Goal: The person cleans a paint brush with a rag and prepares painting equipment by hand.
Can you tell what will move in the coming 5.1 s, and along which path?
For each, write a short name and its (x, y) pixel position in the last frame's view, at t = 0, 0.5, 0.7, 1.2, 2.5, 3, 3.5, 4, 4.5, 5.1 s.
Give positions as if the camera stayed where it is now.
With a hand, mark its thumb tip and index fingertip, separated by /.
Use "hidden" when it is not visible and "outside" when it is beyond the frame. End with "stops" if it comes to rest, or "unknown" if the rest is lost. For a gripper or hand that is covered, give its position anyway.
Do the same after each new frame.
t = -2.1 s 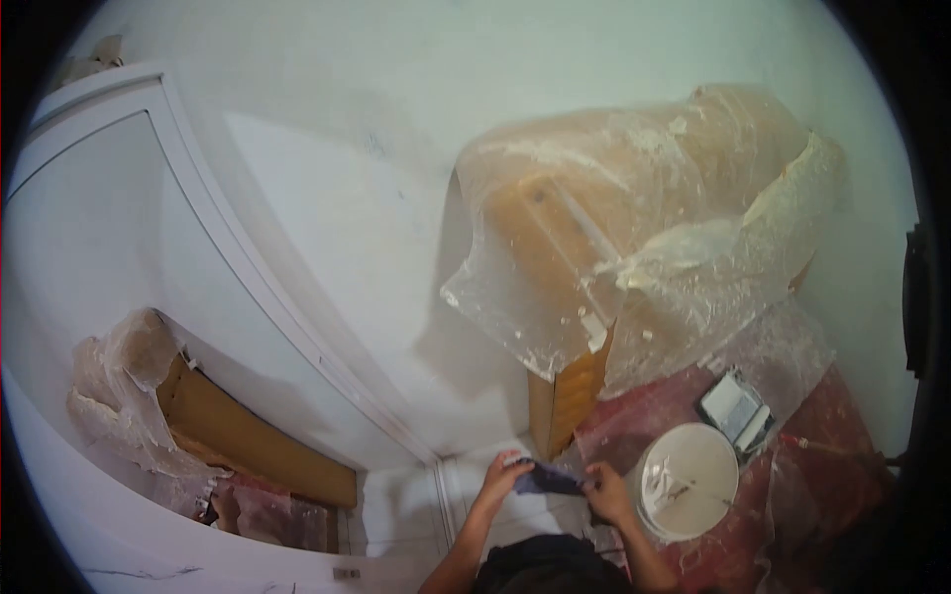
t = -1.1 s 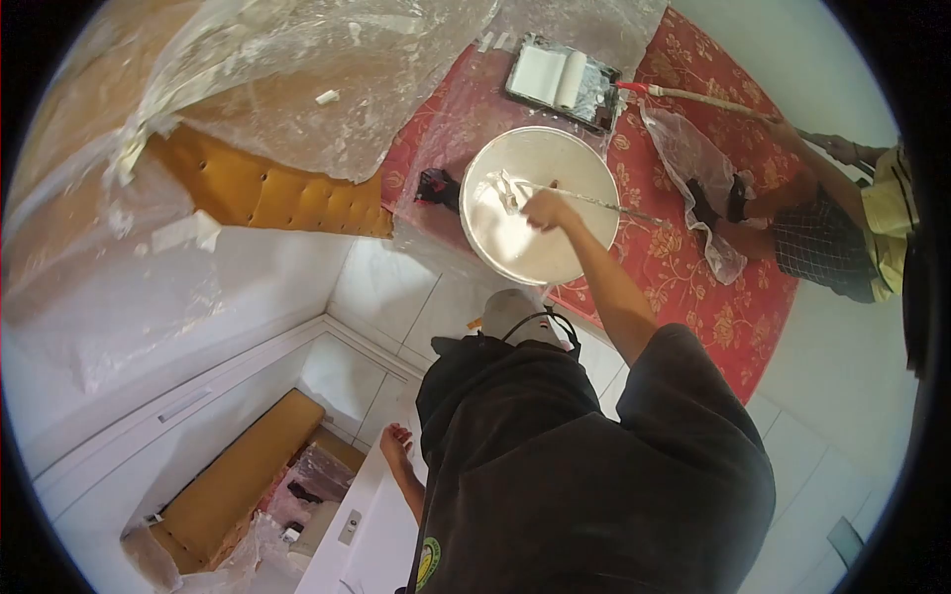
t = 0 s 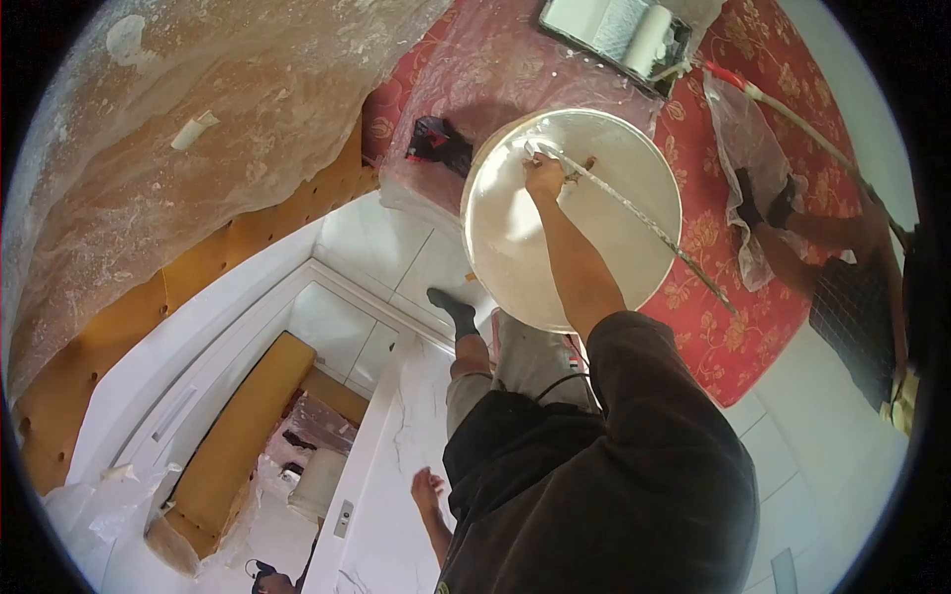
dark blue and black rag: (440, 144) (440, 144) (444, 142) (409, 164) (557, 160) (540, 190) (498, 216) (475, 210) (522, 274) (534, 246)
paint brush with red-tipped handle: (532, 153) (546, 208) (543, 218) (551, 224) hidden hidden hidden (621, 260) (608, 279) (617, 245)
left hand: (425, 468)/(429, 469) (410, 221)/(411, 221) (444, 148)/(443, 131) (431, 173)/(419, 162) (580, 241)/(631, 219) (593, 258)/(613, 243) (578, 278)/(564, 263) (536, 235)/(530, 246) (573, 328)/(585, 316) (599, 325)/(599, 308)
right hand: (521, 161)/(532, 156) (547, 208)/(551, 205) (552, 209)/(554, 212) (564, 237)/(568, 222) (585, 242)/(588, 239) (601, 254)/(599, 252) (598, 280)/(595, 278) (645, 284)/(654, 283) (624, 312)/(630, 325) (610, 304)/(583, 292)

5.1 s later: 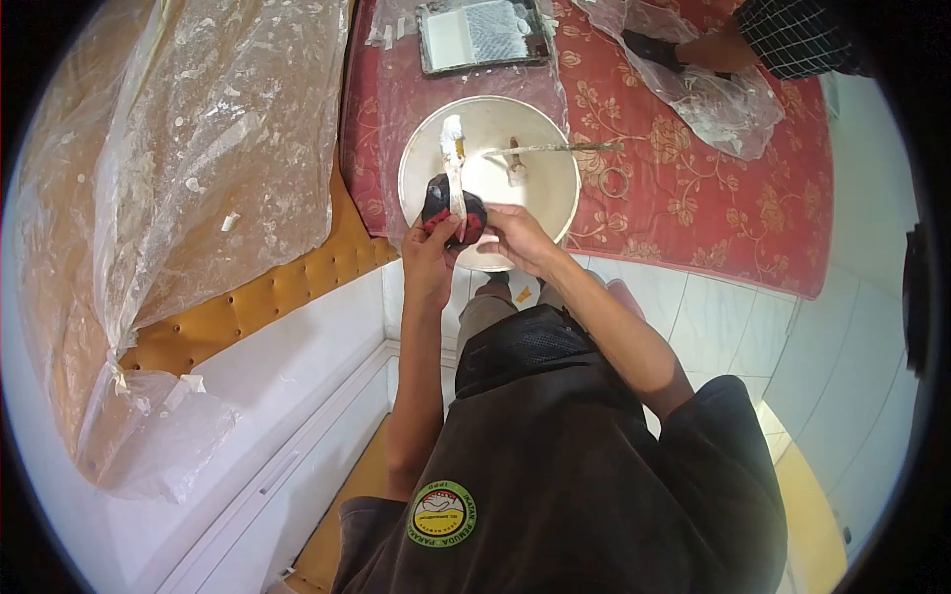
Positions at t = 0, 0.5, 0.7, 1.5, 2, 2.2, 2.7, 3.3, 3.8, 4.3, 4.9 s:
dark blue and black rag: (453, 212) (451, 209) (443, 206) (459, 218) (464, 203) (462, 202) (470, 215) (434, 215) (433, 216) (448, 207) (457, 195)
paint brush with red-tipped handle: (455, 168) (453, 162) (446, 159) (465, 170) (461, 159) (457, 154) (504, 156) (493, 160) (491, 170) (504, 166) (520, 159)
left hand: (453, 215)/(452, 207) (457, 216)/(456, 205) (456, 214)/(454, 203) (473, 225)/(472, 212) (469, 210)/(467, 197) (463, 204)/(460, 193) (476, 223)/(474, 215) (437, 215)/(433, 203) (448, 220)/(438, 212) (463, 226)/(448, 198) (455, 193)/(445, 179)
right hand: (478, 205)/(461, 210) (472, 195)/(465, 180) (466, 207)/(455, 192) (478, 205)/(468, 193) (492, 216)/(485, 207) (497, 207)/(497, 198) (494, 168)/(493, 175) (500, 167)/(481, 170) (488, 189)/(475, 193) (493, 182)/(489, 189) (507, 178)/(503, 185)

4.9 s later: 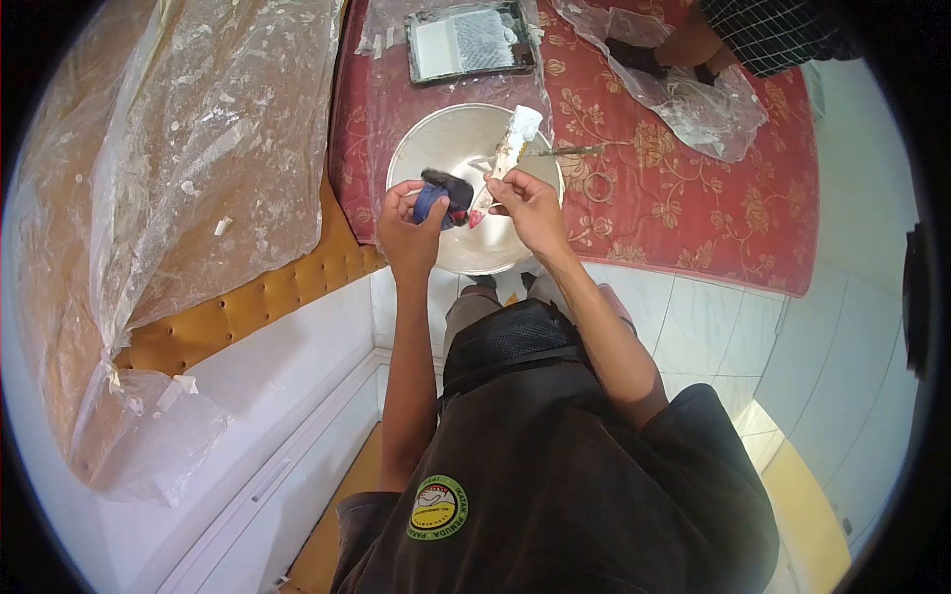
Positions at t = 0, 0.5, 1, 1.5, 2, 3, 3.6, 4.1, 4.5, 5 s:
dark blue and black rag: (443, 199) (452, 183) (449, 221) (459, 230) (460, 213) (455, 210) (460, 211) (464, 225) (443, 216) (475, 235)
paint brush with red-tipped handle: (504, 163) (484, 159) (474, 162) (457, 162) (435, 159) (440, 162) (442, 155) (469, 151) (480, 142) (471, 163)
left hand: (442, 197)/(431, 184) (443, 200)/(433, 185) (431, 217)/(419, 210) (442, 216)/(449, 202) (435, 202)/(443, 198) (449, 215)/(458, 211) (442, 210)/(450, 191) (454, 226)/(459, 217) (432, 210)/(433, 191) (456, 219)/(464, 215)
right hand: (491, 181)/(488, 189) (472, 186)/(474, 193) (463, 191)/(467, 198) (457, 199)/(456, 190) (461, 196)/(451, 184) (457, 188)/(453, 180) (469, 196)/(461, 180) (463, 182)/(458, 188) (470, 165)/(465, 166) (462, 188)/(460, 194)

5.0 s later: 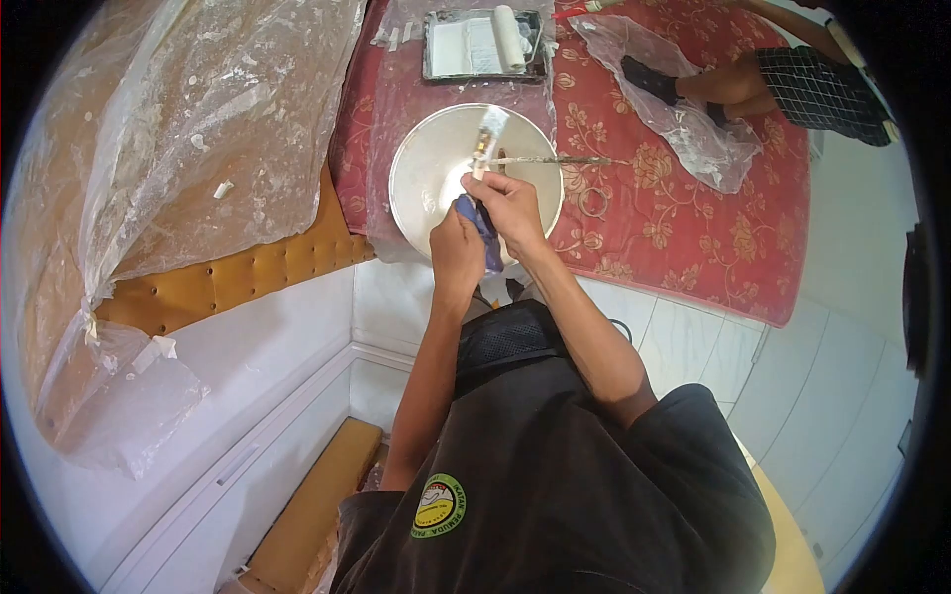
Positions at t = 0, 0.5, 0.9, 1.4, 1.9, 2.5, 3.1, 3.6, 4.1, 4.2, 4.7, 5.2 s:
dark blue and black rag: (478, 227) (461, 226) (461, 222) (461, 200) (462, 207) (462, 225) (469, 218) (452, 227) (467, 225) (466, 219) (466, 211) (465, 197)
paint brush with red-tipped handle: (483, 156) (450, 161) (424, 153) (439, 164) (432, 174) (453, 182) (448, 187) (427, 213) (441, 205) (439, 202) (459, 178) (450, 174)
left hand: (462, 208)/(469, 206) (444, 194)/(467, 192) (420, 180)/(444, 181) (454, 191)/(469, 182) (445, 199)/(459, 198) (473, 222)/(481, 208) (466, 219)/(469, 203) (422, 219)/(445, 211) (440, 218)/(464, 204) (438, 218)/(456, 207) (451, 213)/(463, 207) (458, 224)/(455, 207)
right hand: (472, 179)/(468, 185) (456, 191)/(450, 184) (470, 220)/(469, 221) (469, 181)/(471, 178) (462, 198)/(464, 189) (462, 203)/(454, 200) (479, 178)/(482, 173) (466, 201)/(462, 180) (489, 199)/(485, 185) (487, 203)/(479, 186) (465, 206)/(465, 197) (467, 182)/(470, 171)

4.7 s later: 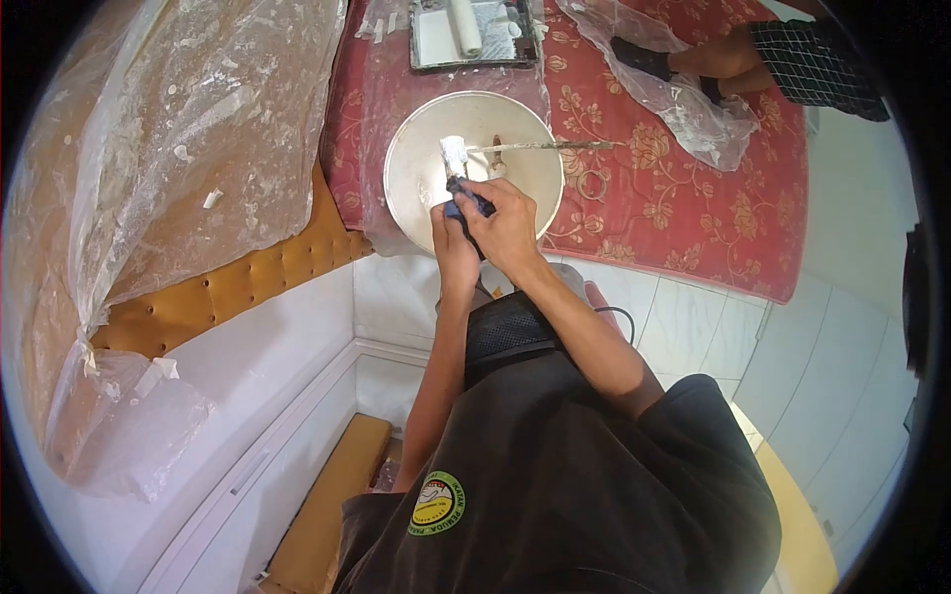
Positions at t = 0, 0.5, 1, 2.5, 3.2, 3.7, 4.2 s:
dark blue and black rag: (467, 203) (465, 189) (471, 203) (467, 226) (478, 203) (441, 199) (459, 189)
paint brush with red-tipped handle: (456, 169) (447, 165) (454, 175) (434, 190) (482, 166) (442, 164) (492, 160)
left hand: (451, 207)/(462, 199) (459, 217)/(454, 200) (481, 225)/(466, 194) (445, 226)/(448, 208) (472, 226)/(466, 210) (440, 211)/(430, 194) (468, 216)/(463, 206)
right hand: (465, 199)/(465, 189) (466, 173)/(468, 162) (465, 194)/(461, 182) (478, 227)/(476, 215) (498, 191)/(494, 185) (489, 187)/(498, 167) (477, 174)/(472, 186)

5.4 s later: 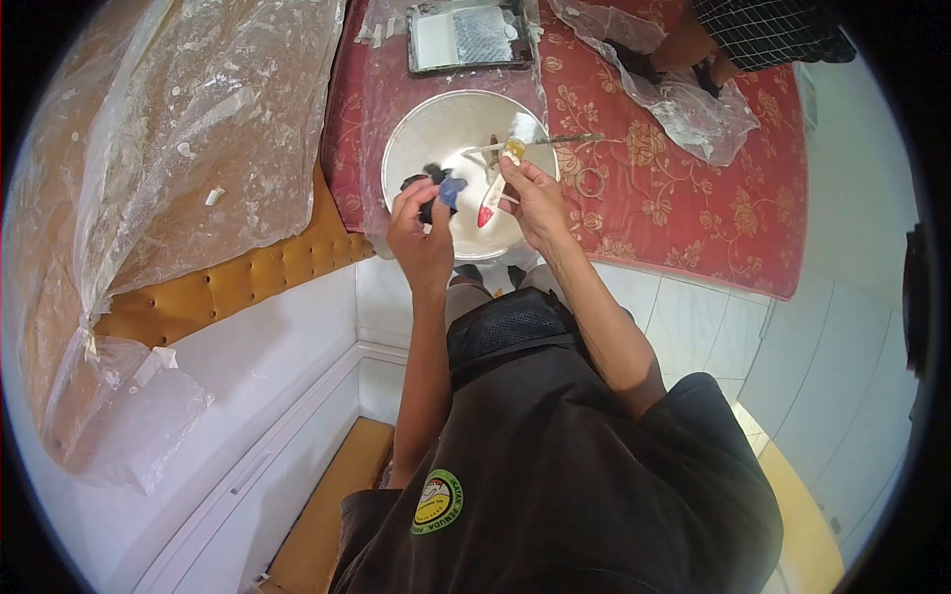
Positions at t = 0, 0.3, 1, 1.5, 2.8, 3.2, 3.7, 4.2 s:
dark blue and black rag: (435, 193) (456, 189) (466, 207) (488, 212) (476, 165) (469, 150) (466, 166) (492, 201)
paint brush with red-tipped handle: (505, 168) (479, 170) (494, 156) (456, 134) (447, 142) (473, 130) (466, 142) (456, 151)
left hand: (439, 195)/(435, 186) (459, 184)/(455, 166) (453, 195)/(471, 190) (451, 184)/(473, 191) (449, 192)/(467, 198) (471, 205)/(489, 211) (465, 205)/(475, 206) (448, 197)/(456, 215)
right hand: (505, 163)/(497, 166) (480, 183)/(472, 182) (498, 159)/(491, 156) (495, 183)/(479, 195) (485, 157)/(478, 144) (468, 162)/(460, 146) (464, 172)/(459, 158) (489, 171)/(477, 172)

